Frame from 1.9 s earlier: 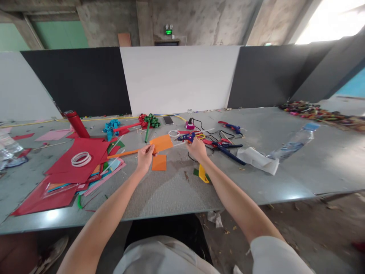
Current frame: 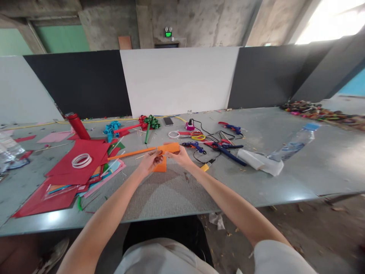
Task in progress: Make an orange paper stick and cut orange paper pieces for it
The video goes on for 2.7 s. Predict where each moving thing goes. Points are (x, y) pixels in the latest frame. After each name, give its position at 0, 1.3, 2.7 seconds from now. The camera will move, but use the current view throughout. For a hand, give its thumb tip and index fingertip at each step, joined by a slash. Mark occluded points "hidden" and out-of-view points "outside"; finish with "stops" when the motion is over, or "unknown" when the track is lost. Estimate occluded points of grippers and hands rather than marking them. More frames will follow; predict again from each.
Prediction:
right hand: (165, 153)/(164, 146) (167, 149)/(169, 149) (171, 145)/(169, 146)

